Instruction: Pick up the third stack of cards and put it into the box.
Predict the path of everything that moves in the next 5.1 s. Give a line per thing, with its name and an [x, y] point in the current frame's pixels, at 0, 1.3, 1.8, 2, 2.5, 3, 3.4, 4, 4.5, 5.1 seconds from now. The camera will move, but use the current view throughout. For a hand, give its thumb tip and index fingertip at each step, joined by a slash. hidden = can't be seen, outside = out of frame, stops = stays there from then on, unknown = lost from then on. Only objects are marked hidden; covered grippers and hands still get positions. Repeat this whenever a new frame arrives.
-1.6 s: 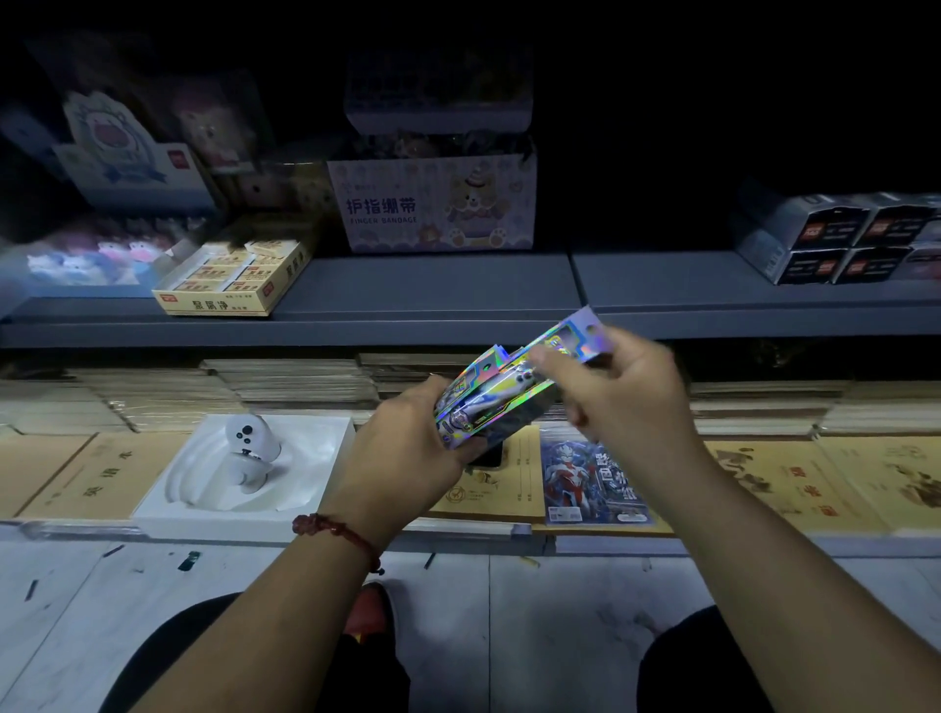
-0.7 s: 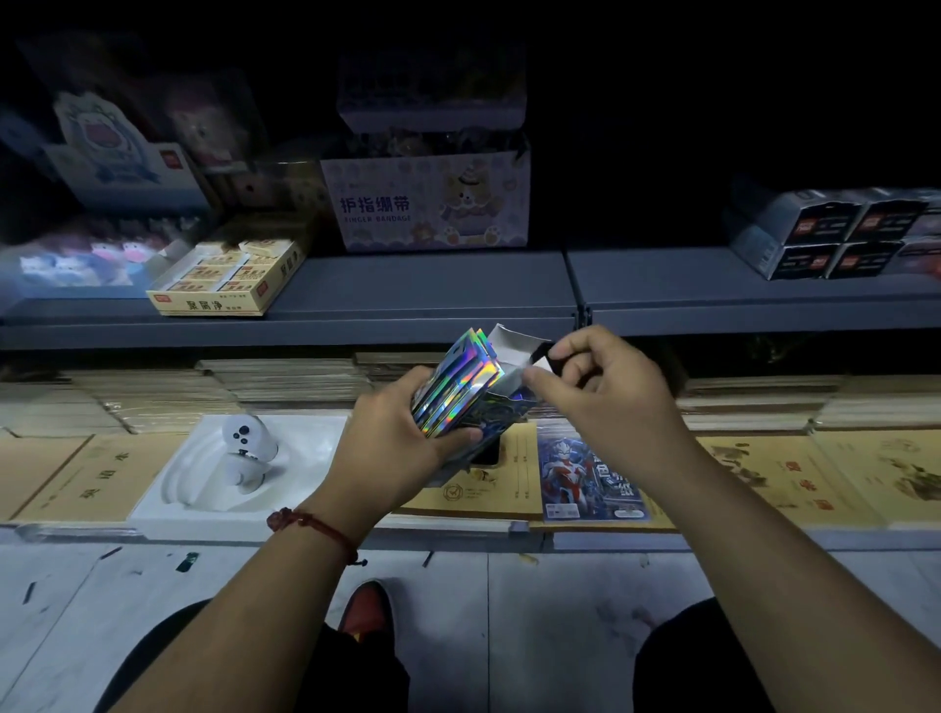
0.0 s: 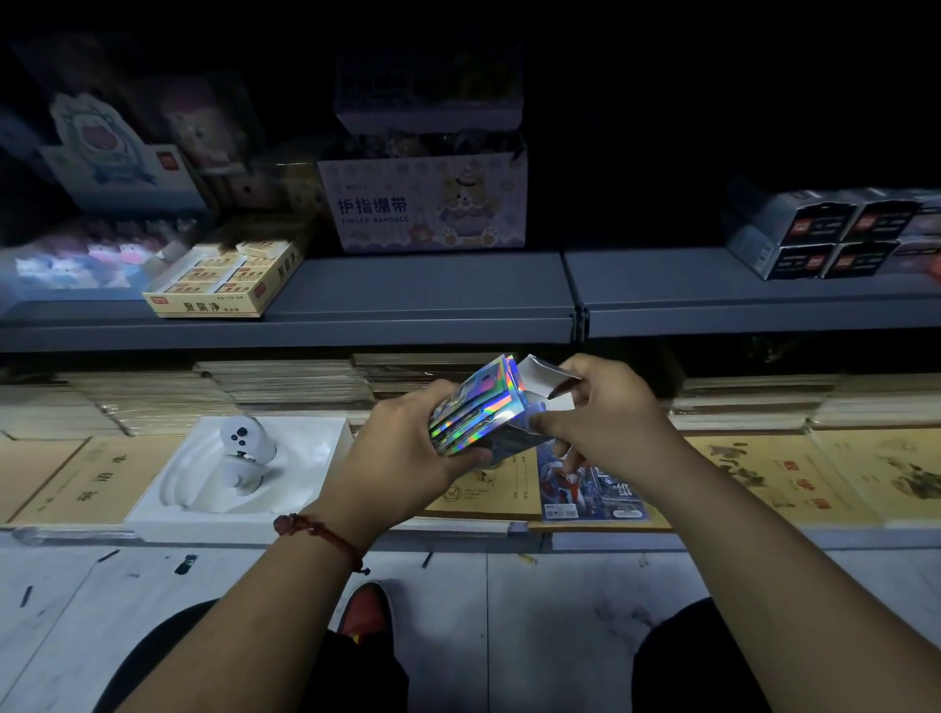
stack of holographic card packs: [473, 406] [462, 402] [453, 394] [456, 393] [450, 391] [454, 390] [457, 392] [461, 398] [459, 396] [446, 387]
small open card box: [522, 416] [493, 424] [499, 420] [499, 420] [489, 411] [495, 407] [498, 413] [499, 419] [509, 415] [488, 405]
holographic card pack: hidden [475, 411] [507, 371] [513, 368] [616, 311] [525, 372] hidden hidden hidden hidden
holographic card pack: hidden hidden hidden hidden hidden hidden hidden [473, 409] [513, 368] [634, 304]
left hand: [495, 454]/[476, 411] [478, 447]/[453, 414] [473, 444]/[446, 417] [474, 443]/[449, 415] [467, 434]/[437, 409] [478, 435]/[449, 397] [482, 436]/[456, 397] [483, 444]/[458, 406] [482, 445]/[454, 416] [468, 433]/[442, 399]
right hand: [536, 416]/[544, 393] [495, 397]/[515, 421] [570, 331]/[569, 363] [505, 368]/[514, 388] [628, 308]/[624, 328] [528, 357]/[548, 362] [504, 372]/[520, 395] [501, 388]/[511, 401] [539, 341]/[550, 370] [643, 295]/[649, 321]

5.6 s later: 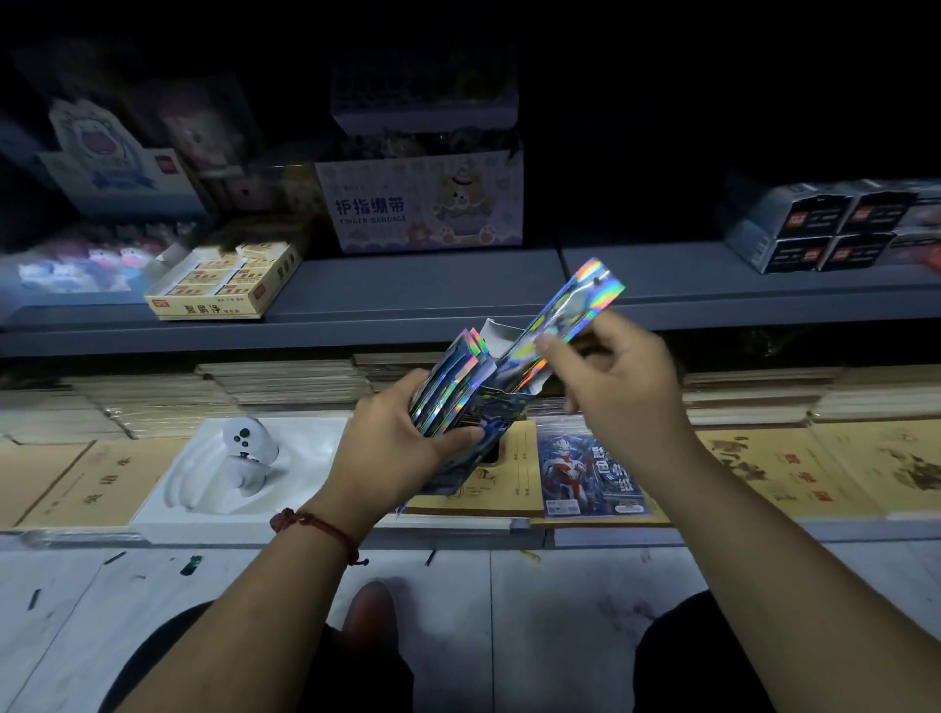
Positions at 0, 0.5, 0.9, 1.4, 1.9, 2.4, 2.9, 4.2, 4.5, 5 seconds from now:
stack of holographic card packs: [450, 384] [465, 397] [477, 404] [476, 402] [462, 392] [467, 397] [461, 393] [445, 387] stops
small open card box: [490, 410] [510, 415] [526, 417] [529, 413] [500, 412] [504, 418] [513, 412] [487, 412] [499, 416] [510, 401]
holographic card pack: hidden hidden hidden hidden hidden [479, 408] [509, 365] [633, 304] [589, 314] hidden
left hand: [479, 429]/[450, 389] [487, 446]/[466, 403] [499, 453]/[479, 410] [500, 448]/[482, 401] [483, 436]/[459, 398] [484, 441]/[464, 403] [484, 441]/[462, 400] [482, 433]/[453, 390] [496, 441]/[463, 377] [491, 435]/[465, 382]
right hand: [544, 333]/[548, 351] [507, 388]/[550, 367] [523, 398]/[534, 393] [527, 399]/[534, 388] [506, 371]/[518, 380] [501, 371]/[512, 399] [580, 315]/[580, 347] [664, 288]/[664, 327] [609, 293]/[610, 328] [534, 343]/[570, 317]

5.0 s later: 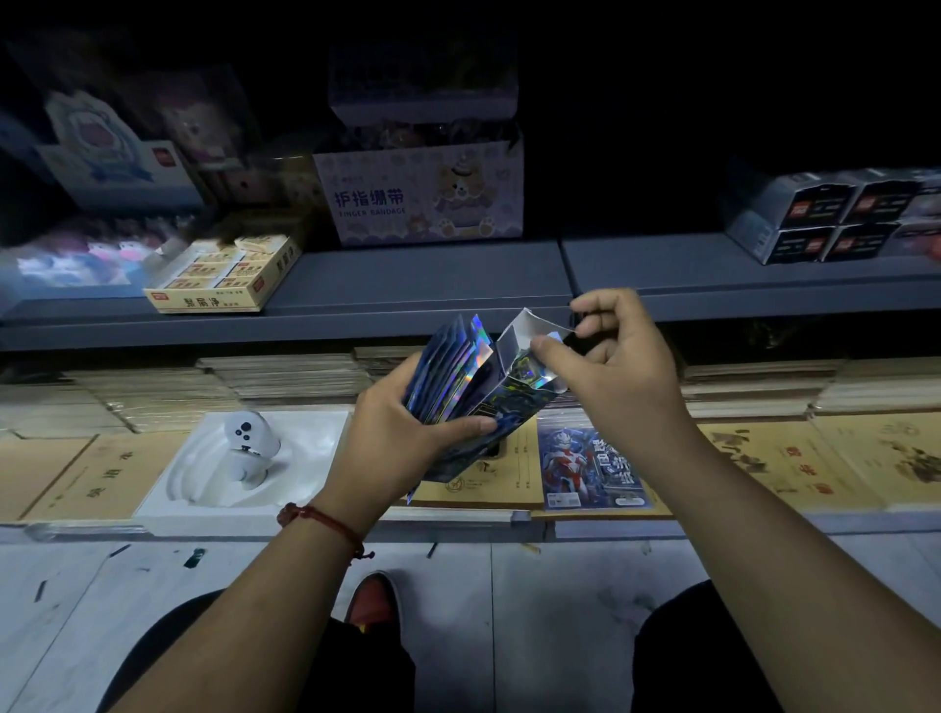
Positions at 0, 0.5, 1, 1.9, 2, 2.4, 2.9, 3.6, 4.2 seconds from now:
stack of holographic card packs: [448, 373] [459, 379] [471, 386] [493, 410] [490, 401] [456, 377] [465, 385] stops
small open card box: [510, 393] [525, 394] [537, 396] [564, 393] [558, 390] [511, 385] [510, 406] stops
holographic card pack: hidden hidden hidden hidden hidden hidden [481, 393] [502, 362] [524, 344]
left hand: [491, 427]/[465, 374] [501, 430]/[469, 375] [510, 438]/[484, 382] [518, 449]/[500, 390] [517, 445]/[495, 396] [492, 419]/[456, 382] [496, 432]/[468, 386] stops
right hand: [534, 335]/[570, 308] [527, 383]/[538, 361] [530, 395]/[537, 377] [568, 408]/[562, 404] [557, 407]/[557, 397] [539, 339]/[556, 335] [502, 363]/[507, 373] [526, 339]/[534, 360] [522, 339]/[532, 366]

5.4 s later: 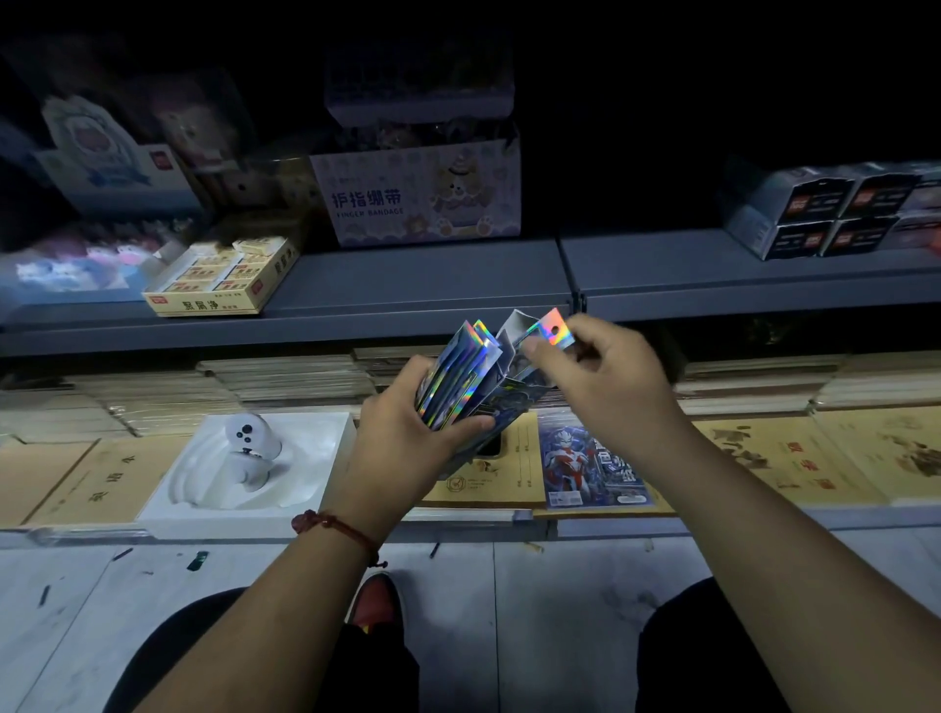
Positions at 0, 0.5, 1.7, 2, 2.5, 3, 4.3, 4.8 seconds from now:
stack of holographic card packs: [457, 378] [471, 387] [467, 398] [459, 390] [457, 388] [464, 392] [458, 395] [452, 389]
small open card box: [503, 397] [522, 395] [523, 399] [509, 412] [492, 445] [487, 461] [499, 424] [499, 413]
left hand: [494, 421]/[460, 383] [498, 432]/[469, 389] [519, 449]/[499, 399] [510, 433]/[488, 410] [504, 425]/[485, 409] [498, 435]/[480, 428] [498, 432]/[473, 409] [501, 429]/[472, 414]
right hand: [526, 342]/[541, 367] [533, 369]/[539, 384] [538, 403]/[550, 370] [512, 363]/[541, 351] [483, 382]/[476, 393] [479, 387]/[483, 409] [611, 286]/[608, 310] [595, 284]/[595, 311]

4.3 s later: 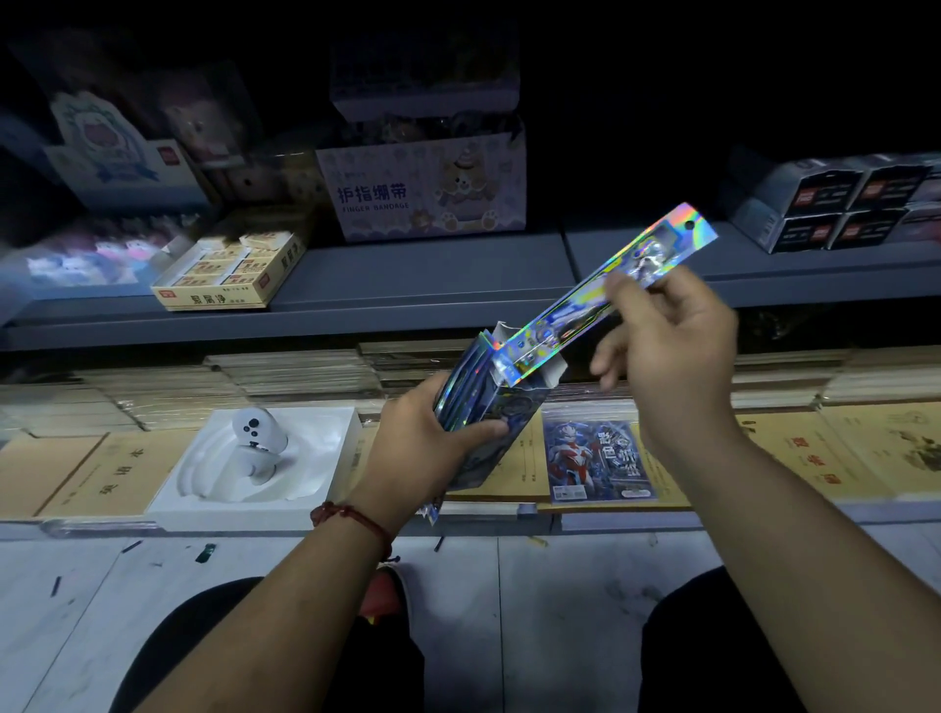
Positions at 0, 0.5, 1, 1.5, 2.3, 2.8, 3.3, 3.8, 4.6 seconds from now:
holographic card pack: [603, 295] [597, 282] [525, 336] hidden hidden hidden hidden hidden hidden
holographic card pack: hidden hidden hidden hidden hidden hidden hidden [496, 399] [510, 356]
right hand: [617, 279]/[613, 303] [600, 276]/[600, 303] [521, 335]/[539, 348] [528, 364]/[528, 373] [530, 367]/[526, 391] [512, 355]/[520, 373] [522, 361]/[518, 369] [512, 359]/[521, 373] [567, 316]/[573, 326]

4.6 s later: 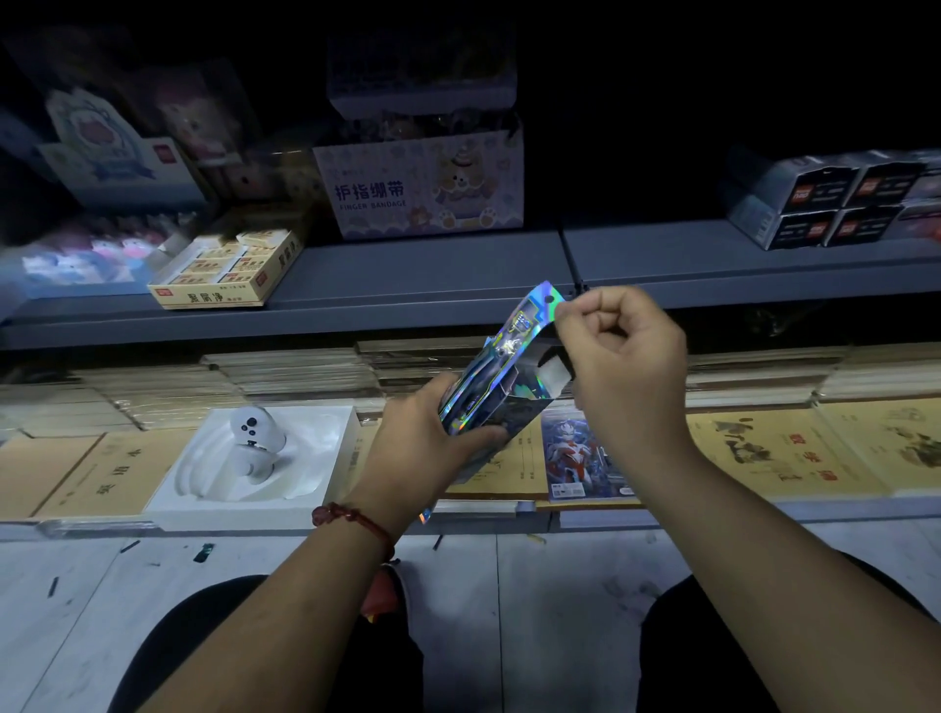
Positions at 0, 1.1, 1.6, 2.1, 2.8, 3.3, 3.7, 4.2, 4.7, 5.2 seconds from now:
stack of holographic card packs: [466, 395] [466, 388] [466, 382] [469, 383] [471, 383] [479, 388] [482, 390] [493, 402] [479, 394] [482, 400]
small open card box: [513, 407] [513, 407] [502, 404] [506, 409] [513, 402] [518, 406] [521, 406] [533, 411] [515, 417] [519, 421]
holographic card pack: [507, 353] [597, 288] [628, 274] [544, 332] [528, 349] hidden hidden hidden hidden hidden
left hand: [503, 433]/[485, 403] [501, 426]/[481, 399] [502, 417]/[480, 384] [504, 421]/[481, 386] [504, 422]/[483, 387] [510, 426]/[492, 391] [508, 430]/[489, 400] [515, 440]/[495, 405] [506, 431]/[482, 402] [506, 439]/[484, 415]
right hand: [565, 313]/[570, 322] [563, 300]/[571, 327] [590, 293]/[598, 320] [513, 363]/[522, 378] [546, 323]/[551, 340] [533, 362]/[529, 374] [537, 376]/[524, 384] [540, 386]/[536, 402] [511, 371]/[501, 344] [517, 384]/[510, 386]

